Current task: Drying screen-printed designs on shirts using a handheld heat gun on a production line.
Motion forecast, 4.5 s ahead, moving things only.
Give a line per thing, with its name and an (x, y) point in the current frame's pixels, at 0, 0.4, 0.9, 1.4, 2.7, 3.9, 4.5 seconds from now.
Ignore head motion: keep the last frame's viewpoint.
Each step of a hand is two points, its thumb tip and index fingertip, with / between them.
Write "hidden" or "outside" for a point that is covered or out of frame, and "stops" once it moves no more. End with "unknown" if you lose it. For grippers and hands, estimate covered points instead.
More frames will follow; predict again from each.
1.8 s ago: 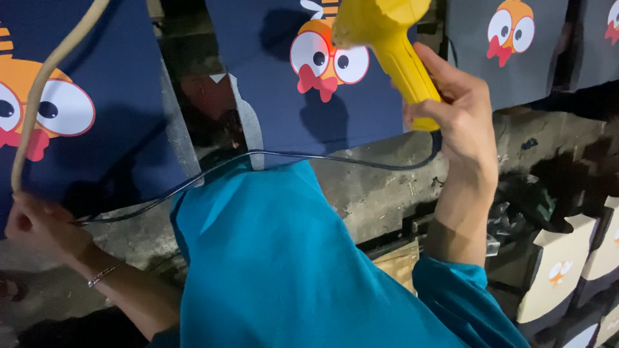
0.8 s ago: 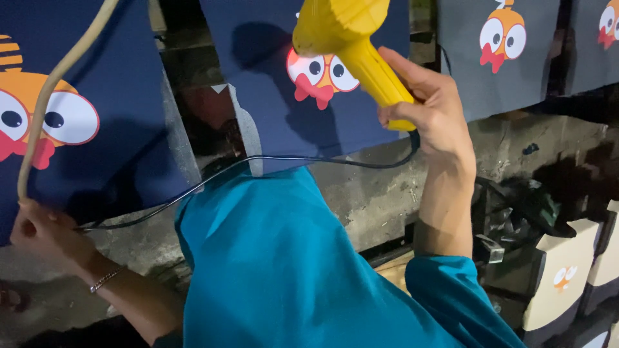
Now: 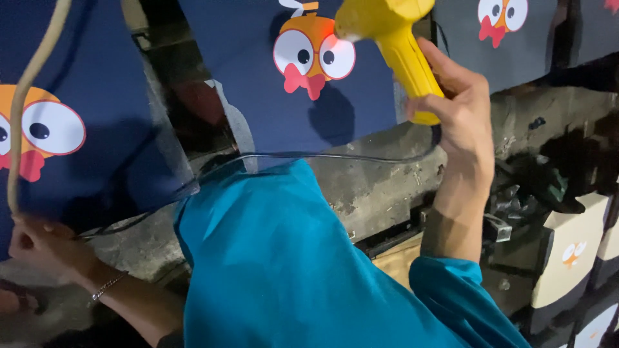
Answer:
yellow heat gun: (395, 31) (402, 33) (406, 67) (376, 70) (367, 86) outside outside
beige and black power cord: (19, 97) (23, 94) (19, 106) (32, 74) (30, 135) outside outside
left hand: (11, 215)/(52, 233) (15, 215)/(50, 232) (13, 217)/(46, 241) (17, 219)/(38, 244) (40, 228)/(54, 229) outside outside
right hand: (408, 109)/(415, 43) (416, 102)/(421, 43) (427, 140)/(431, 86) (405, 146)/(407, 93) (412, 166)/(404, 109) outside outside

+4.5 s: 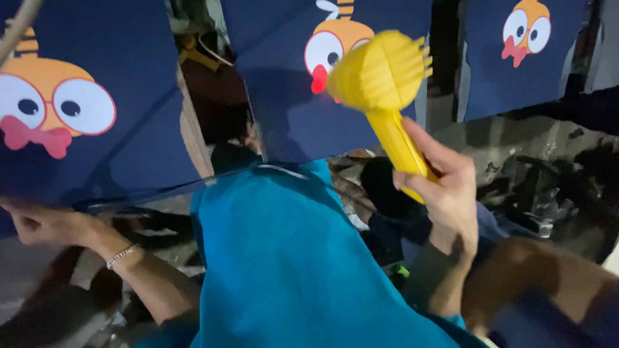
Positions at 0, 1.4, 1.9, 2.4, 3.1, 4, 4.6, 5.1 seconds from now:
yellow heat gun: (380, 89) (408, 73) (410, 49) (365, 47) (382, 59) (382, 102) (406, 94) (421, 96)
beige and black power cord: (14, 34) (125, 214) (133, 219) (140, 223) (144, 209) (142, 210) (145, 210) (75, 35)
left hand: (5, 204)/(35, 219) outside/(21, 219) unknown
right hand: (395, 177)/(405, 126) (421, 155)/(438, 104) (437, 129)/(447, 73) (408, 122)/(407, 70) (410, 133)/(419, 82) (408, 177)/(414, 131) (419, 175)/(433, 130) (435, 168)/(447, 122)

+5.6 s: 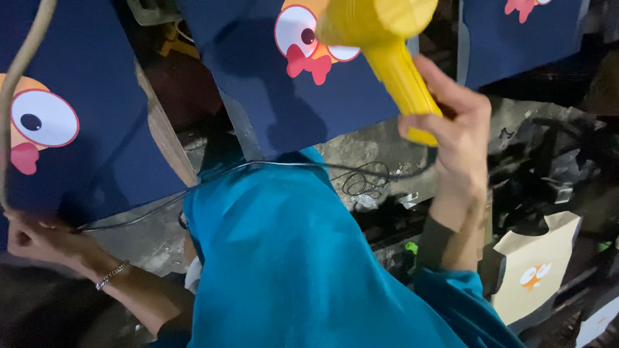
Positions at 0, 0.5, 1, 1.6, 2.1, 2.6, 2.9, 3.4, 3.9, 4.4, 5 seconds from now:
yellow heat gun: (382, 34) (400, 28) (433, 43) (406, 63) (439, 24) (392, 40) (260, 80) (111, 160) (69, 172) (42, 204) (69, 192)
beige and black power cord: (10, 87) (22, 53) (32, 12) (44, 17) (143, 207) (41, 203) outside (19, 276) outside outside outside
left hand: (8, 209)/(40, 236) (7, 207)/(34, 236) (11, 208)/(36, 238) (22, 211)/(36, 233) (24, 214)/(28, 226) unknown
right hand: (409, 115)/(422, 57) (413, 89)/(426, 26) (449, 114)/(467, 60) (426, 146)/(439, 88) (450, 96)/(470, 34) (432, 135)/(429, 70) (328, 172)/(310, 105) (160, 214)/(147, 171) (118, 235)/(115, 193) (77, 267)/(86, 259) (104, 256)/(104, 213)

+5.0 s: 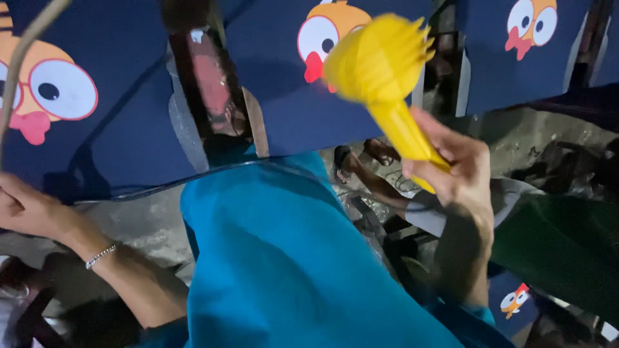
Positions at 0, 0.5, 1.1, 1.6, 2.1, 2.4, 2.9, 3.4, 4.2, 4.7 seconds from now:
yellow heat gun: (380, 77) (389, 68) (404, 75) (392, 78) (349, 57) (354, 57) (352, 36) (399, 36) (406, 41) (363, 53)
beige and black power cord: (15, 66) (21, 6) outside (18, 9) (13, 36) (17, 27) (13, 27) (10, 20) (10, 34) outside
left hand: outside/(19, 205) outside/(22, 208) outside/(21, 208) outside/(26, 212) outside/(26, 213) (1, 180)/(27, 210) outside/(23, 212) outside/(22, 208) outside/(29, 207) outside/(32, 200)
right hand: (403, 159)/(412, 108) (406, 160)/(418, 111) (415, 165)/(430, 118) (411, 158)/(420, 109) (385, 146)/(394, 94) (392, 139)/(398, 90) (383, 113)/(384, 64) (415, 103)/(414, 53) (416, 108)/(416, 60) (401, 132)/(405, 79)

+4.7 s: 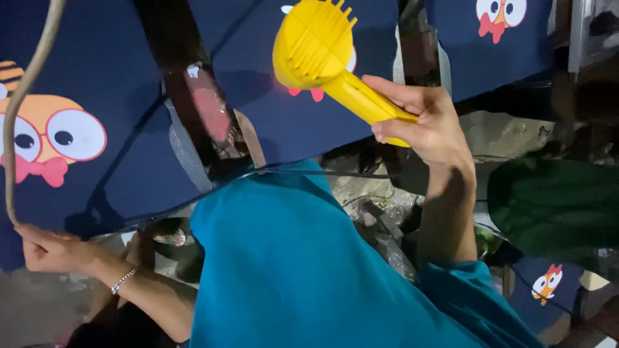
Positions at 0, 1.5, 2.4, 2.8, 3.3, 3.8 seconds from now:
yellow heat gun: (324, 60) (404, 45) (425, 61) (377, 54) (392, 46) (380, 22)
beige and black power cord: (14, 104) (93, 92) (71, 66) (62, 88) (60, 97) (44, 117)
left hand: (17, 228)/(53, 242) (44, 207)/(64, 238) (21, 205)/(52, 234) (26, 205)/(54, 236) (35, 216)/(63, 244) (23, 241)/(56, 267)
right hand: (373, 126)/(367, 77) (434, 106)/(436, 69) (448, 119)/(451, 85) (405, 117)/(412, 72) (411, 98)/(419, 56) (392, 63)/(395, 17)

